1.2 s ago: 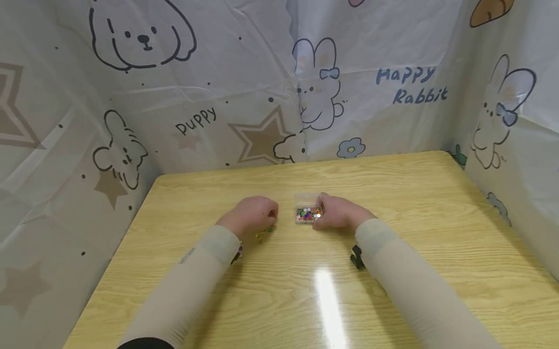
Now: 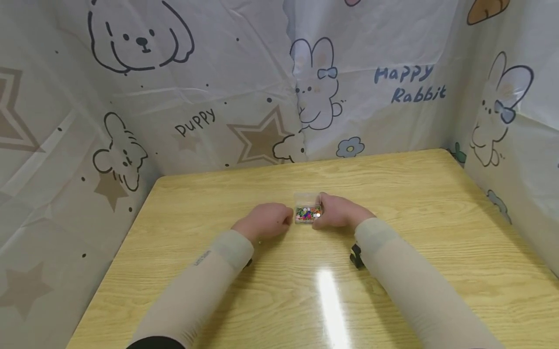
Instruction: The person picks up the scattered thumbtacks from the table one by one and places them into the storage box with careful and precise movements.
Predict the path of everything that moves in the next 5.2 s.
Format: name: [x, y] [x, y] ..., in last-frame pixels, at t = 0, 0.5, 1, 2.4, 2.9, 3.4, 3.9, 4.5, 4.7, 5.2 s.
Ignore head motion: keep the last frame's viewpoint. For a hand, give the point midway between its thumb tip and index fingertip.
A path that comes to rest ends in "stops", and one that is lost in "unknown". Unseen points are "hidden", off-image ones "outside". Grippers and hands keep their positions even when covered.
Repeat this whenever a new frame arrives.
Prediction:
left hand: [281, 222] [293, 215] [290, 212] [291, 215] [294, 214] [264, 221] [261, 223] [293, 216] [299, 215] [294, 211]

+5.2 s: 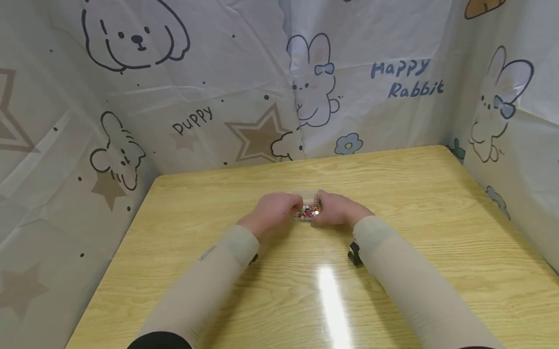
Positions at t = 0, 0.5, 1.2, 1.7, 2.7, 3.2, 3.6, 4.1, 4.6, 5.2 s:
left hand: [292, 209] [260, 223] [256, 226] [286, 213] [272, 215] [257, 225] [269, 221] [294, 213] [286, 213] [254, 229]

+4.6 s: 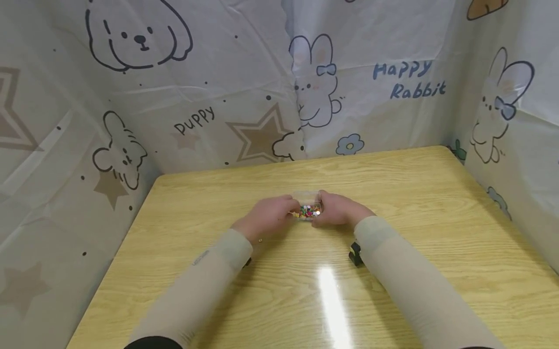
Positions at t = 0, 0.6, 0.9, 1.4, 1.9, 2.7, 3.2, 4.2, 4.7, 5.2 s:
left hand: [288, 213] [256, 229] [262, 227] [284, 217] [299, 213] [266, 223] [255, 232] [297, 212] [282, 205] [232, 213]

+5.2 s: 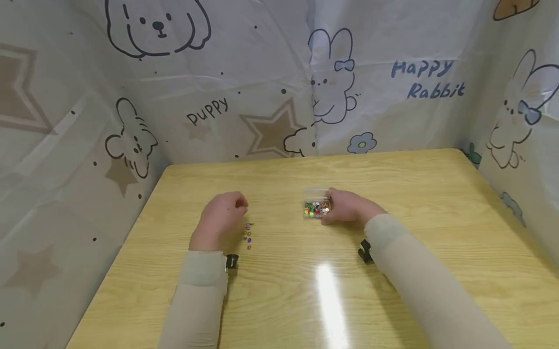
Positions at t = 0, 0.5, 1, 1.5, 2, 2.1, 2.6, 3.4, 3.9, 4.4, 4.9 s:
left hand: [243, 207] [250, 222] [250, 221] [271, 210] [301, 208] [301, 207] [266, 208] [247, 223] stops

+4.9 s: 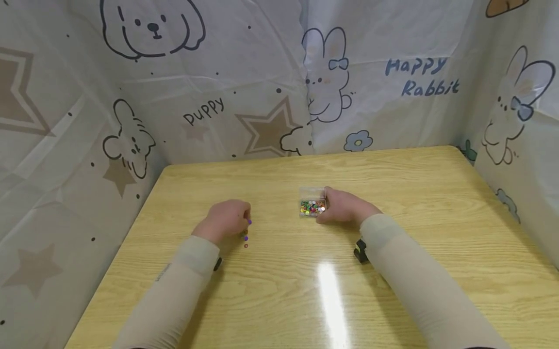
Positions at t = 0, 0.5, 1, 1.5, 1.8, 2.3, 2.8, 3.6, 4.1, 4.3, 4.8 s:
left hand: [242, 220] [275, 209] [299, 208] [266, 201] [244, 215] [241, 220] [272, 209] [299, 206] [260, 201] [247, 207] [237, 221]

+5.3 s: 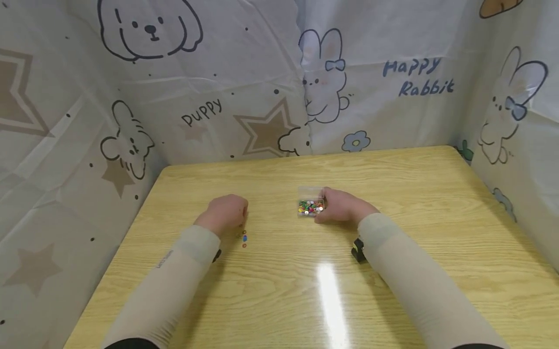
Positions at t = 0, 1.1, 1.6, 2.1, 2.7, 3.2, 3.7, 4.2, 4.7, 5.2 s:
left hand: [237, 213] [278, 207] [293, 208] [259, 208] [235, 222] [257, 213] [292, 208] [297, 209] [257, 219] [242, 226]

